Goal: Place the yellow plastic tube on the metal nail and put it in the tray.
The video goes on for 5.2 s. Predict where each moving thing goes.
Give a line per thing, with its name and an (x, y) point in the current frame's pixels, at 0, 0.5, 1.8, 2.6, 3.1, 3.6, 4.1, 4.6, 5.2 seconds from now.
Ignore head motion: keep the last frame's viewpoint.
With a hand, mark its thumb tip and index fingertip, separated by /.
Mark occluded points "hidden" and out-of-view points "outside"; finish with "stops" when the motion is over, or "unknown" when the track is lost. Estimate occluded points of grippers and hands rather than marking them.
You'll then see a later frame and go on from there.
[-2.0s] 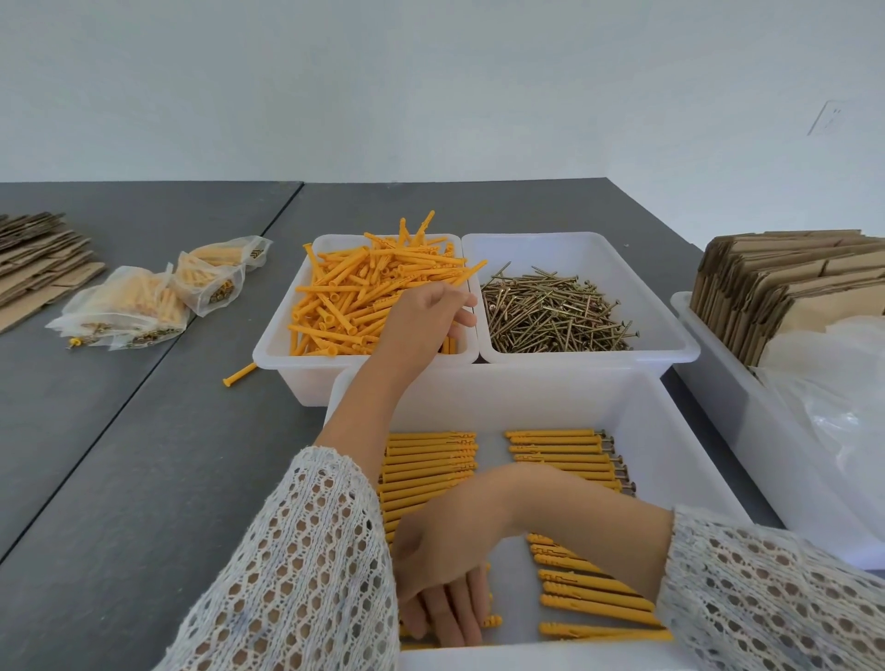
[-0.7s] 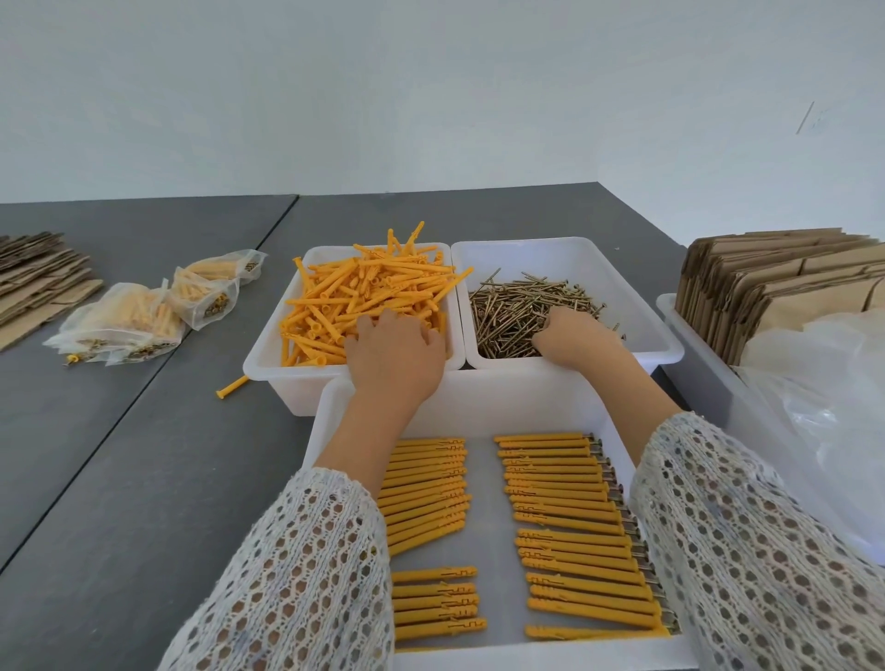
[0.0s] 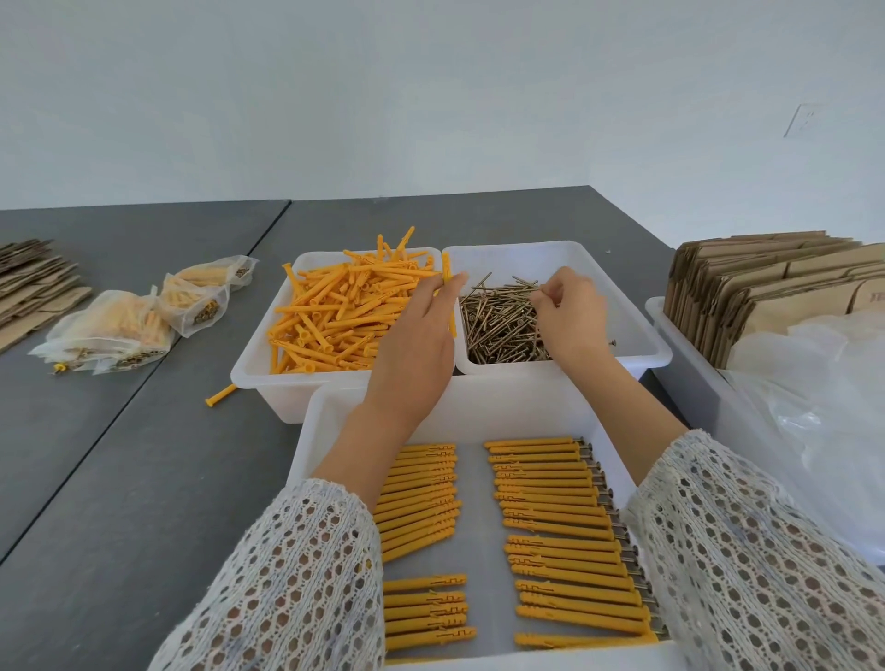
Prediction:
yellow plastic tube: (448, 288) (455, 324) (465, 322) (433, 277) (396, 411) hidden hidden hidden hidden
metal nail: hidden (531, 284) (512, 317) (425, 253) (371, 380) hidden hidden hidden hidden
left hand: (435, 324)/(461, 274) (443, 313)/(457, 299) (465, 320)/(448, 329) (438, 269)/(459, 279) (335, 267)/(401, 302) (367, 282)/(407, 306) (389, 303)/(413, 315) (406, 334)/(410, 354) (433, 314)/(440, 305)
right hand: (538, 289)/(540, 296) (525, 282)/(524, 280) (505, 298)/(495, 307) (454, 308)/(447, 323) (409, 431)/(421, 436) (416, 436)/(396, 430) (386, 413)/(408, 418) (548, 338)/(559, 361) (549, 268)/(554, 305)

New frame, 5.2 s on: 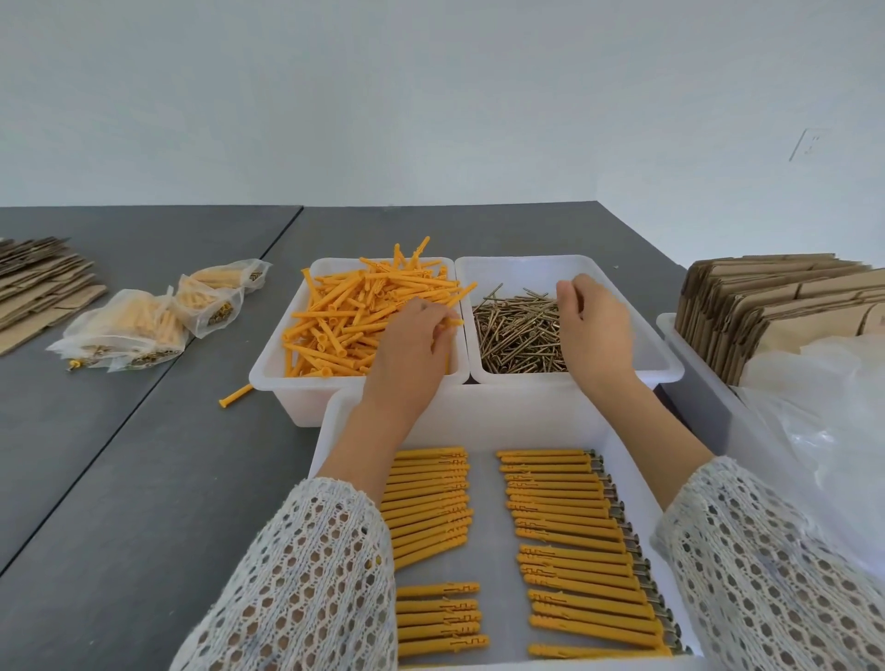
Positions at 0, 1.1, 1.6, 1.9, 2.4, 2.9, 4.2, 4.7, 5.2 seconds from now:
yellow plastic tube: (451, 322) (443, 313) (452, 310) (484, 299) (387, 436) hidden hidden hidden hidden
metal nail: hidden hidden (503, 304) (515, 287) (370, 435) hidden hidden hidden hidden
left hand: (449, 323)/(457, 314) (448, 302)/(452, 296) (453, 306)/(458, 299) (459, 290)/(498, 292) (388, 285)/(408, 295) (391, 302)/(406, 300) (417, 319)/(420, 312) (461, 331)/(463, 331) (458, 334)/(463, 337)
right hand: (566, 282)/(570, 318) (575, 294)/(556, 317) (495, 291)/(500, 307) (471, 308)/(463, 312) (406, 436)/(402, 437) (406, 447)/(389, 428) (531, 324)/(532, 341) (504, 293)/(500, 288) (499, 298)/(504, 293)

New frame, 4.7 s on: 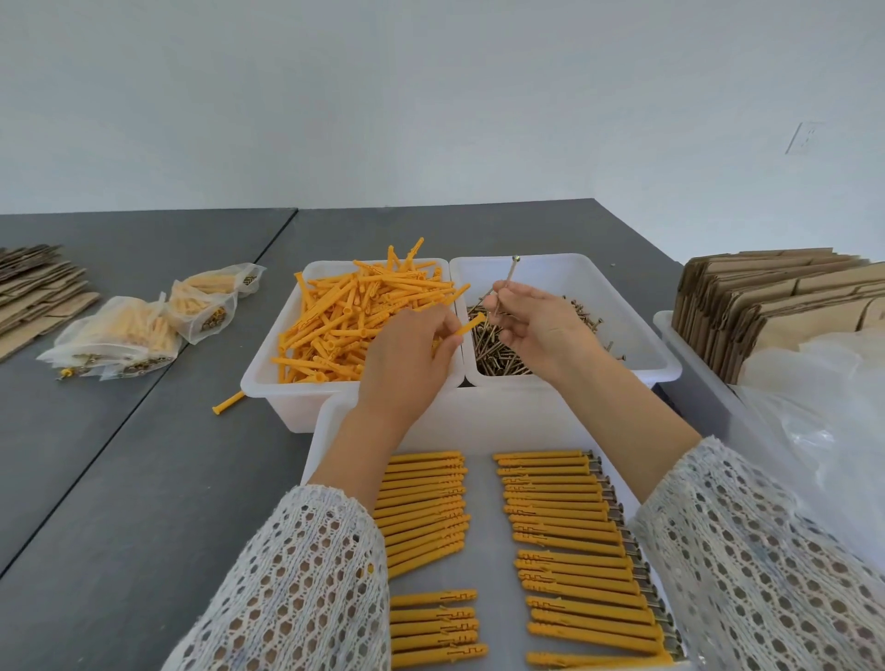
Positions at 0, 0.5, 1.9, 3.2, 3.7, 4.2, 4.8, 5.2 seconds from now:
yellow plastic tube: hidden hidden hidden hidden (465, 304) (485, 316) (491, 320) (493, 324)
metal nail: hidden hidden hidden hidden (525, 297) (533, 296) (553, 293) (541, 295)
left hand: (455, 334)/(457, 334) (452, 337)/(457, 339) (411, 316)/(433, 320) (394, 318)/(401, 305) (444, 324)/(443, 295) (470, 331)/(486, 328) (477, 331)/(490, 339) (480, 334)/(493, 344)
right hand: (497, 294)/(494, 289) (493, 299)/(497, 294) (395, 455)/(367, 447) (540, 329)/(528, 334) (554, 293)/(539, 290) (560, 288)/(543, 288) (593, 278)/(573, 283) (569, 276)/(550, 285)

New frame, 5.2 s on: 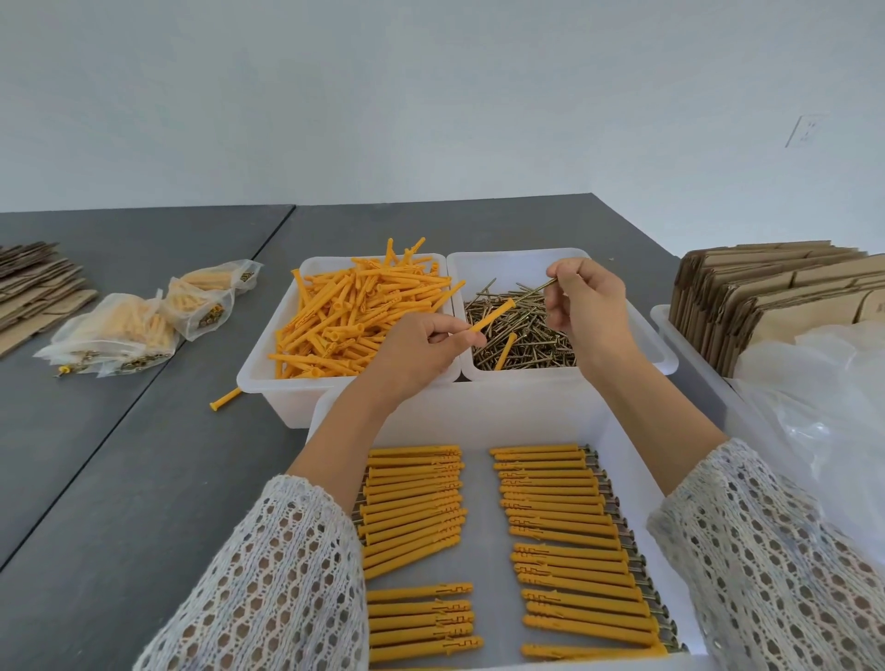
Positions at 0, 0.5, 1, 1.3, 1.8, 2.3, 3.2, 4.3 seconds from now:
yellow plastic tube: (488, 318) (484, 294) (388, 453) hidden hidden hidden hidden hidden
metal nail: (536, 289) (503, 271) hidden hidden hidden hidden hidden hidden
left hand: (475, 328)/(488, 339) (466, 313)/(478, 334) (381, 274)/(420, 289) (385, 280)/(414, 288) (429, 303)/(453, 314) (432, 313)/(457, 320) (407, 286)/(422, 317) (435, 308)/(443, 337)
right hand: (565, 270)/(545, 279) (479, 297)/(467, 319) (404, 448)/(417, 438) (371, 479)/(362, 435) (507, 320)/(507, 331) (514, 353)/(505, 361) (575, 348)/(589, 342) (604, 323)/(588, 323)

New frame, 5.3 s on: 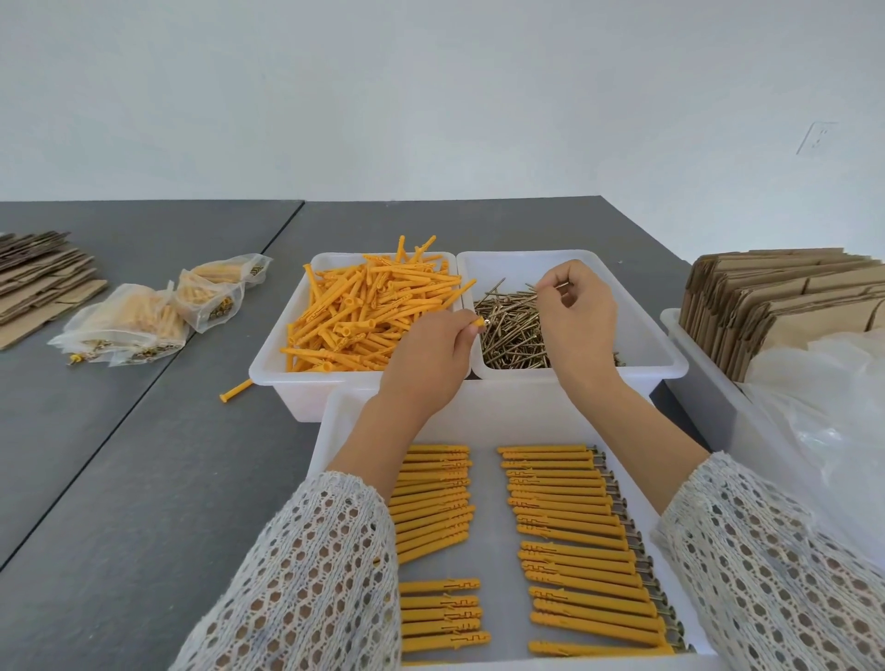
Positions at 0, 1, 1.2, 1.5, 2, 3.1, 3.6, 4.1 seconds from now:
yellow plastic tube: (474, 324) (446, 333) (434, 440) hidden hidden hidden hidden hidden
metal nail: (545, 292) (461, 276) (400, 388) hidden hidden hidden hidden hidden
metal nail: hidden hidden hidden hidden hidden hidden (543, 300) (525, 292)
left hand: (471, 319)/(478, 327) (452, 279)/(492, 296) (408, 272)/(442, 283) (404, 274)/(433, 283) (405, 303)/(426, 302) (430, 328)/(439, 322) (444, 329)/(454, 325) (445, 329)/(453, 326)
right hand: (549, 287)/(536, 288) (444, 323)/(447, 339) (422, 426)/(435, 436) (407, 467)/(403, 467) (392, 460)/(391, 446) (580, 351)/(572, 349) (572, 272)/(560, 283) (549, 271)/(534, 282)

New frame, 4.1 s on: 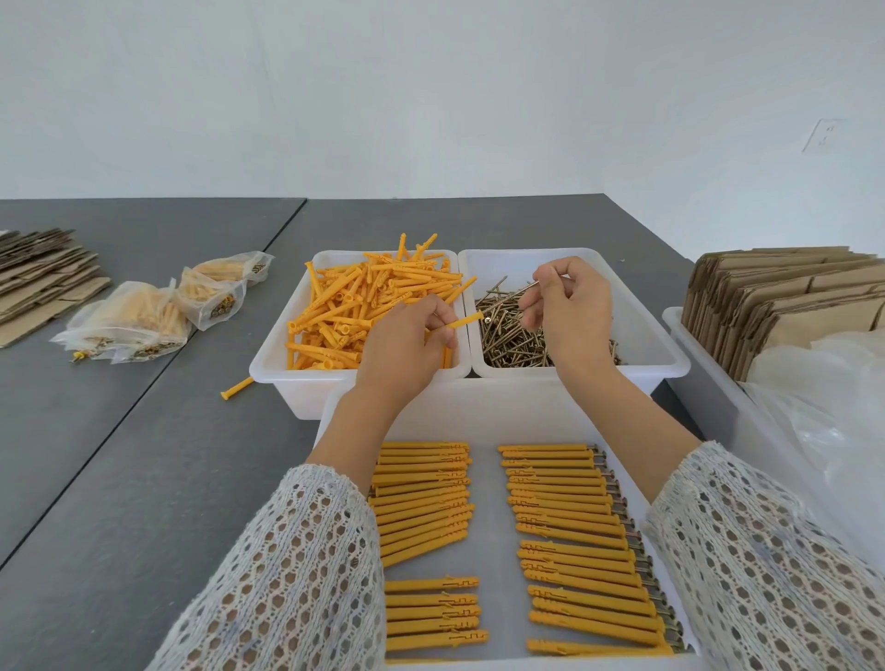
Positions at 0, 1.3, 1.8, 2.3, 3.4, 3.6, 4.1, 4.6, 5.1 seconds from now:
yellow plastic tube: (460, 322) (459, 316) (459, 314) (466, 304) hidden hidden hidden hidden hidden
metal nail: (526, 291) (517, 287) (516, 296) (483, 283) hidden hidden hidden hidden hidden
left hand: (445, 328)/(454, 324) (445, 321)/(454, 321) (446, 320)/(454, 322) (459, 313)/(459, 320) (388, 272)/(408, 272) (396, 275)/(415, 276) (412, 325)/(432, 312) (406, 343)/(408, 342) (409, 343)/(419, 315)
right hand: (550, 269)/(535, 280) (554, 268)/(530, 282) (566, 267)/(538, 286) (469, 308)/(466, 308) (376, 473)/(363, 464) (391, 471)/(356, 466) (386, 454)/(409, 471) (552, 341)/(557, 346) (551, 355)/(554, 363)

